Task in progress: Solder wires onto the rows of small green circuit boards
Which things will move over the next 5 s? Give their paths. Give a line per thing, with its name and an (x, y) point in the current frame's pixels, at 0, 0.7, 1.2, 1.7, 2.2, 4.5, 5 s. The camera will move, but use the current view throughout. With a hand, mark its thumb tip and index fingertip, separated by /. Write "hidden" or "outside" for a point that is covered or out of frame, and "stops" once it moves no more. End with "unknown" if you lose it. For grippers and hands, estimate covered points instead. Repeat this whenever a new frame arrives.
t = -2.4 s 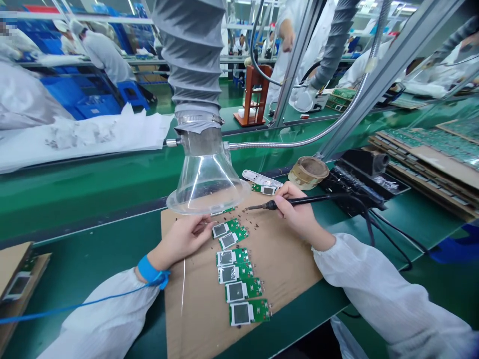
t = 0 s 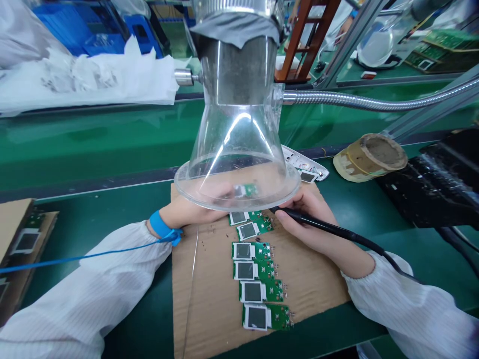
left hand: (237, 202)/(239, 198) (238, 202)/(238, 202) (237, 199)/(254, 186) unknown

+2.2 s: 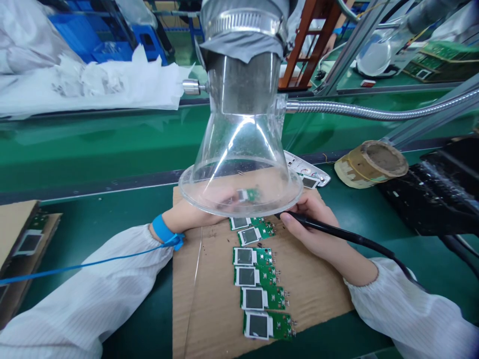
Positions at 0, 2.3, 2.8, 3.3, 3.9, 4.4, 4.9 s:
black soldering iron: (309, 222) hidden hidden hidden outside outside outside
left hand: (240, 203)/(251, 196) (222, 187)/(216, 191) (224, 191)/(222, 187) stops

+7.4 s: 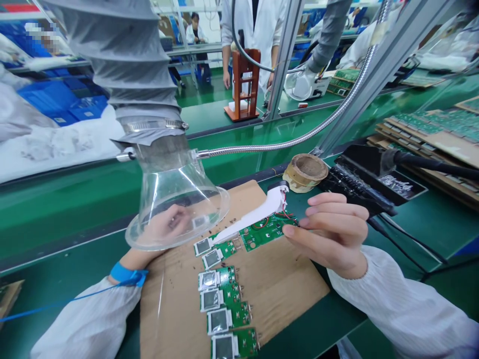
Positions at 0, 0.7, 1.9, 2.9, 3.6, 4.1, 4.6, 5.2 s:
white plastic shell with wired circuit board: (258, 217) hidden (259, 207) (257, 201) (254, 204) (247, 201) stops

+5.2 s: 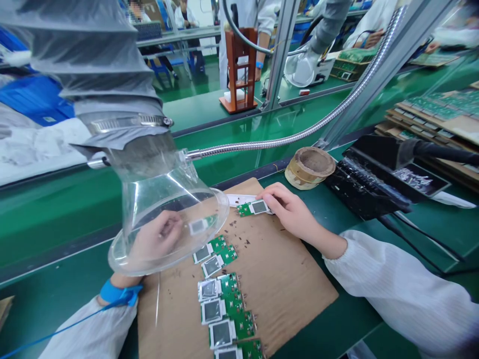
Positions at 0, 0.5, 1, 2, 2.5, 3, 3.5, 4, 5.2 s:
white plastic shell with wired circuit board: (246, 203) (251, 206) (251, 206) (257, 208) (252, 209) (249, 207) (253, 209) (247, 213) (251, 211)
left hand: (182, 223)/(179, 225) (182, 222)/(180, 224) (183, 222)/(179, 224) (193, 219)/(194, 220) (190, 217)/(192, 219) (182, 221)/(182, 222) (183, 222)/(181, 223) stops
right hand: (264, 195)/(258, 201) (267, 192)/(259, 200) (268, 191)/(260, 201) (274, 189)/(267, 203) (271, 192)/(265, 204) (265, 195)/(261, 203) (254, 225)/(252, 208) (254, 235)/(249, 224) (264, 205)/(263, 212)

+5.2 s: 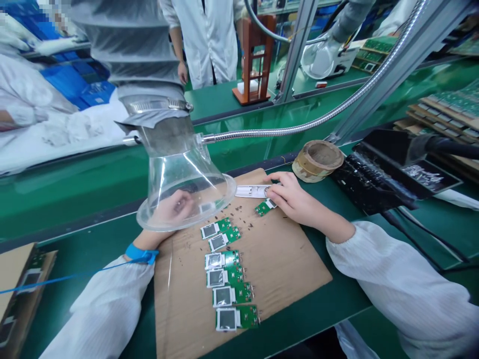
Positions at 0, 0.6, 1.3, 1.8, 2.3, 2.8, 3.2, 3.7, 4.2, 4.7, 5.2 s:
small green circuit board with screen: (216, 228) (216, 228) (216, 228) (217, 230) (218, 230) (212, 212) (216, 211) (213, 211) stops
small green circuit board with screen: (224, 239) (224, 239) (224, 239) (224, 239) (224, 239) (224, 239) (227, 243) (213, 216) stops
small green circuit board with screen: (222, 260) (222, 260) (222, 260) (222, 260) (222, 260) (222, 260) (222, 260) (222, 261) (211, 225) (211, 222) (211, 220)
small green circuit board with screen: (225, 276) (225, 276) (225, 276) (225, 276) (225, 276) (225, 276) (225, 276) (225, 276) (225, 276) (218, 265) (212, 225)
left hand: (193, 202)/(189, 204) (193, 202)/(197, 198) (208, 213)/(207, 202) (207, 214)/(206, 202) (206, 213)/(207, 200) (211, 221)/(214, 197) (207, 216)/(212, 202) (211, 222)/(212, 204) (211, 232)/(212, 206) (210, 228)/(212, 205) (213, 231)/(213, 205)
right hand: (270, 193)/(268, 200) (259, 209)/(255, 209) (228, 227)/(227, 224) (227, 228)/(226, 223) (230, 228)/(228, 223) (225, 211)/(222, 201) (234, 241)/(238, 235) (229, 260)/(231, 246) (222, 219)/(224, 213) (223, 256)/(229, 253) (240, 307)/(239, 280)

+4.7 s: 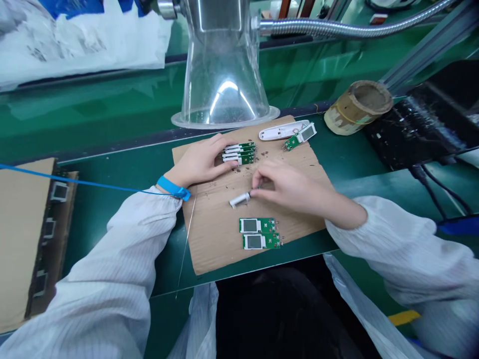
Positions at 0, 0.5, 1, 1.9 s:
small green circuit board with screen: (245, 197) (239, 164) stops
small green circuit board with screen: (257, 225) (257, 225) (256, 224) (242, 168)
left hand: (239, 164)/(239, 146) (240, 169)/(239, 146) (241, 170)/(239, 146) (242, 174)/(243, 141)
right hand: (250, 192)/(256, 189) (263, 232)/(262, 213) (265, 229)/(261, 213) (269, 252)/(269, 241)

